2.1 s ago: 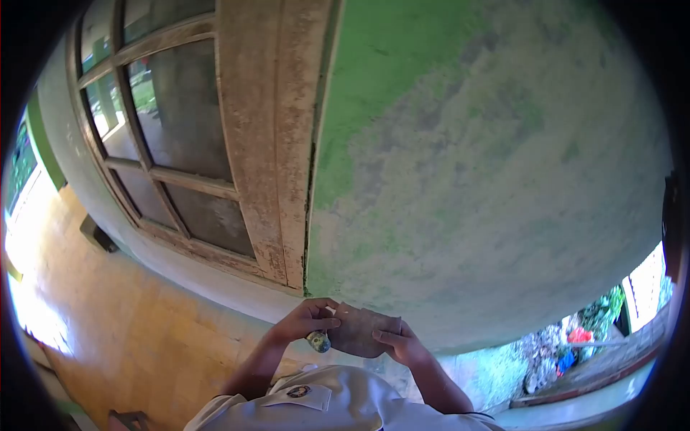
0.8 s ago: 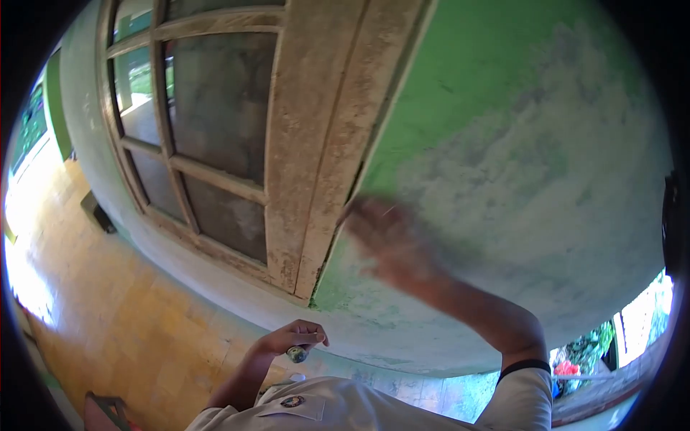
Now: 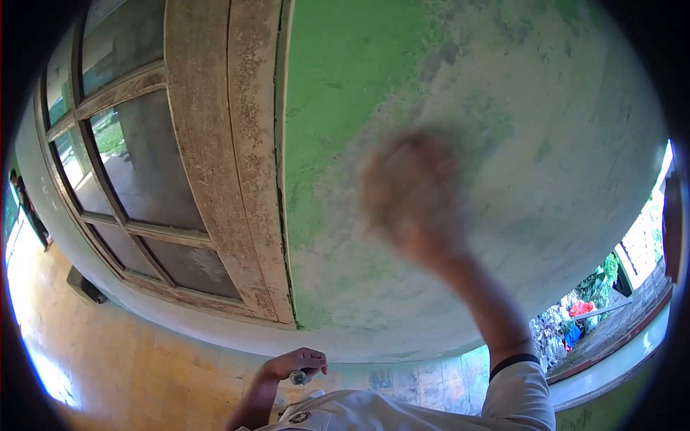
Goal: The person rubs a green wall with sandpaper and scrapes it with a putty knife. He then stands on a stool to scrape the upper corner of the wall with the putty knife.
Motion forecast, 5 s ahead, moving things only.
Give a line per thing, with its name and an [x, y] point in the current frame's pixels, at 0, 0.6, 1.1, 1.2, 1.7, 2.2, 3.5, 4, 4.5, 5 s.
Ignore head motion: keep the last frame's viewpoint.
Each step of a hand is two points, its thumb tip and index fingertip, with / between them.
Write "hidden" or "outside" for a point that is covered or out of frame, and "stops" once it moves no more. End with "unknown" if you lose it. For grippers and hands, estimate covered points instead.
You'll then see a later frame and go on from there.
brown sandpaper sheet: [401, 170] [479, 162] [512, 196] [553, 190] [515, 229] [559, 238] [599, 251] [497, 315] [609, 200] [385, 198]
putty knife with green handle: [300, 377] [301, 379] [296, 384] [296, 384] [314, 388] [351, 392] [424, 391] [405, 394] [335, 390] [275, 385]
left hand: [323, 362]/[323, 372] [328, 363]/[327, 375] [321, 369]/[324, 379] [323, 369]/[326, 380] [343, 375]/[343, 385] [379, 380]/[376, 390] [441, 372]/[439, 381] [422, 373]/[424, 383] [353, 371]/[361, 382] [294, 365]/[292, 379]
right hand: [374, 221]/[380, 165] [434, 202]/[465, 146] [467, 219]/[506, 178] [480, 210]/[530, 183] [470, 251]/[512, 223] [526, 255]/[559, 240] [588, 247]/[601, 240] [488, 313]/[501, 310] [597, 192]/[607, 184] [337, 252]/[367, 189]

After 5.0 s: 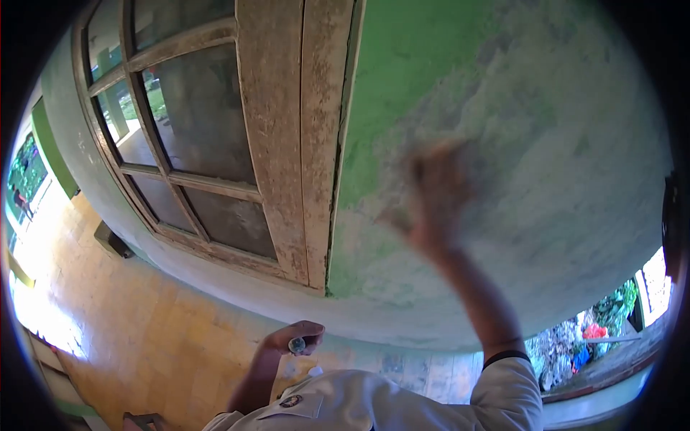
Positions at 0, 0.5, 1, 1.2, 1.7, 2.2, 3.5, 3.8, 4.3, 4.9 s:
brown sandpaper sheet: [437, 167] [551, 125] [425, 296] [434, 304] [561, 246] [381, 267] [329, 360] [335, 344] [288, 285] [260, 236]
putty knife with green handle: [298, 345] [281, 341] [295, 342] [296, 340] [284, 343] [296, 340] [332, 379] [350, 369] [404, 291] [453, 181]
left hand: [321, 327]/[316, 342] [304, 324]/[294, 338] [320, 327]/[309, 341] [324, 328]/[310, 341] [307, 329]/[299, 342] [312, 328]/[317, 338] [332, 369]/[334, 365] [342, 354]/[340, 349] [287, 288]/[286, 285] [262, 236]/[260, 234]
right hand: [385, 213]/[421, 156] [492, 158]/[529, 115] [385, 305]/[421, 287] [406, 305]/[435, 295] [553, 235]/[572, 236] [353, 285]/[353, 264] [357, 388]/[360, 374] [342, 387]/[347, 376] [399, 303]/[396, 285] [561, 228]/[534, 232]

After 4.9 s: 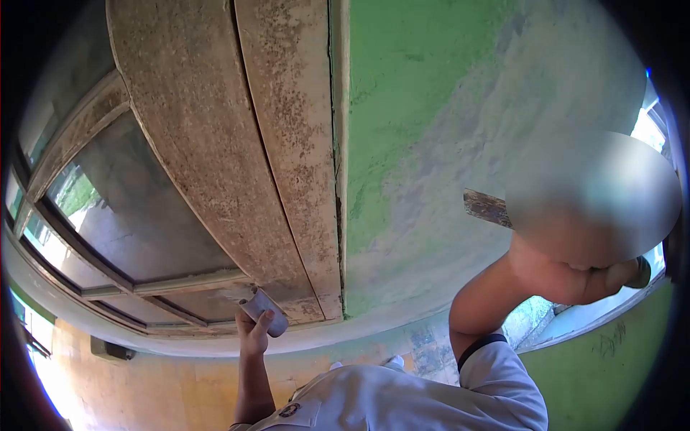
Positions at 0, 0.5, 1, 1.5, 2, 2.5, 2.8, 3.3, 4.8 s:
putty knife with green handle: [505, 214] [464, 194] hidden hidden hidden [408, 193] [435, 216] [486, 262] [363, 338]
left hand: [269, 313]/[264, 310] [254, 307]/[252, 311] [259, 300]/[257, 304] [258, 302]/[255, 308] [256, 298]/[254, 306] [256, 299]/[252, 305] [257, 300]/[254, 303] [256, 301]/[253, 301] [254, 300]/[251, 294]
right hand: [625, 262]/[597, 257] [563, 231]/[546, 228] [608, 267]/[574, 256] [575, 217]/[544, 237] [573, 227]/[550, 231] [562, 219]/[525, 228] [543, 277]/[500, 256] [500, 300]/[485, 267] [323, 382]/[356, 360]

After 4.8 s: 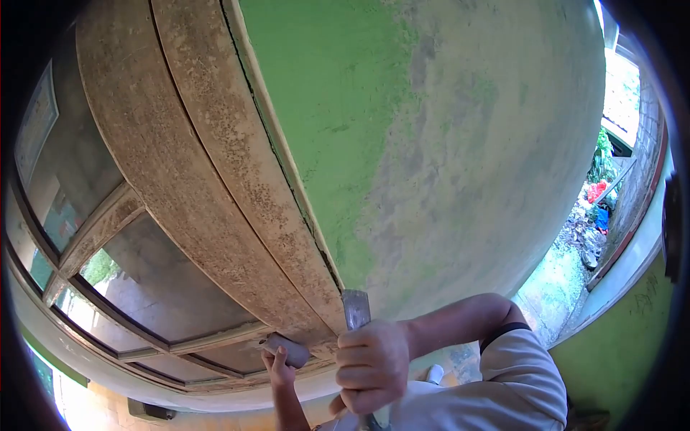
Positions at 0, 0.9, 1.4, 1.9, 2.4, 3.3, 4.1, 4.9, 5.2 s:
brown sandpaper sheet: [287, 350] [287, 350] [287, 349] [286, 349] [286, 350] [371, 379] [489, 394] [553, 384] [556, 348]
putty knife with green handle: [363, 361] [356, 335] [497, 267] [455, 275] [474, 284] [383, 360] [513, 394] [567, 392] [571, 358]
left hand: [280, 347]/[277, 342] [282, 348]/[281, 346] [282, 350]/[277, 341] [281, 349]/[275, 339] [281, 349]/[275, 339] [368, 382]/[370, 377] [482, 398]/[485, 388] [551, 381]/[549, 374] [549, 344]/[548, 341]
right hand: [333, 401]/[360, 380] [331, 366]/[354, 353] [528, 282]/[500, 277] [440, 284]/[435, 283] [496, 299]/[464, 287] [374, 369]/[379, 371] [506, 393]/[502, 389] [562, 391]/[562, 389] [565, 357]/[566, 355]

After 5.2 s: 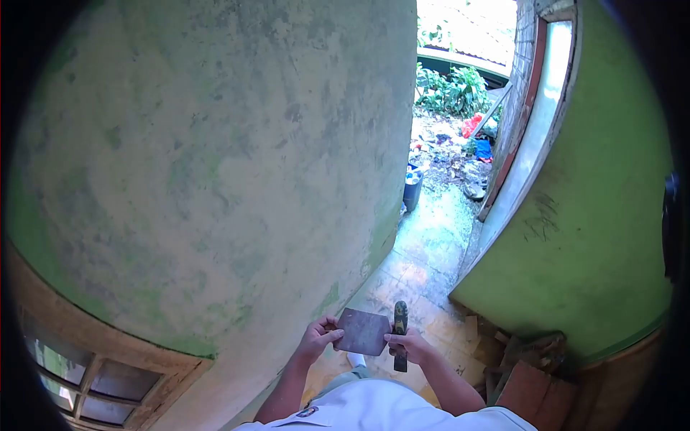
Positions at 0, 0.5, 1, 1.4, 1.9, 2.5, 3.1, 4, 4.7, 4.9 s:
brown sandpaper sheet: [362, 332] [362, 279] [381, 254] [413, 218] [424, 205] [410, 166] [404, 149] [401, 148] [401, 138] [400, 136]
putty knife with green handle: [400, 336] [397, 283] [411, 258] [441, 224] [449, 206] [442, 161] [448, 61] [435, 35] [443, 1] [446, 3]
left hand: [341, 332]/[341, 327] [344, 278]/[341, 273] [368, 247]/[368, 245] [403, 212]/[401, 210] [415, 201]/[412, 199] [404, 167]/[402, 166] [399, 149]/[396, 147] [395, 148]/[391, 148] [400, 142]/[396, 141] [400, 141]/[395, 140]
right hand: [386, 338]/[391, 334] [382, 285]/[385, 284] [398, 260]/[398, 261] [429, 225]/[429, 226] [441, 206]/[439, 208] [437, 158]/[436, 163] [446, 60]/[446, 60] [434, 38]/[437, 37] outside/[451, 2] outside/[454, 3]

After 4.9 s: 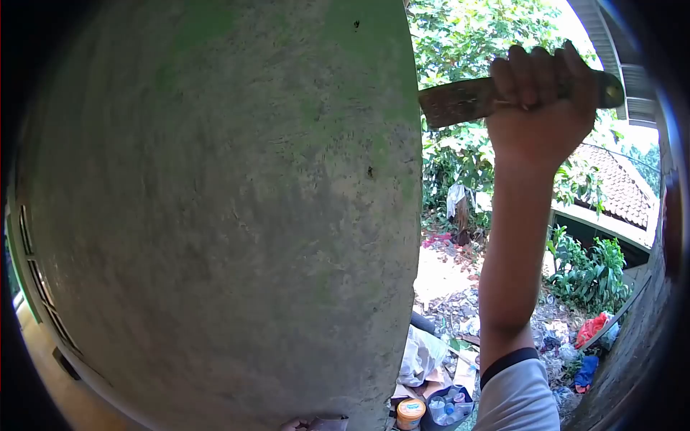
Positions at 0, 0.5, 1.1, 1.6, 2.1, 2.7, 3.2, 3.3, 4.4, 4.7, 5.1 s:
brown sandpaper sheet: [329, 425] outside outside outside outside outside outside outside outside [100, 417] [104, 399]
putty knife with green handle: [521, 95] [505, 86] [487, 80] [520, 88] [483, 97] [338, 428] outside outside outside [91, 413] [95, 391]
left hand: outside/[311, 425] outside/[310, 427] outside/[318, 430] outside outside outside outside outside outside [87, 408]/[93, 412] [89, 383]/[95, 387]
right hand: [559, 46]/[559, 90] [532, 29]/[546, 71] [504, 19]/[519, 61] [543, 33]/[553, 86] [508, 32]/[519, 85] outside/[334, 430] outside outside outside [104, 418]/[100, 415] [107, 401]/[105, 397]

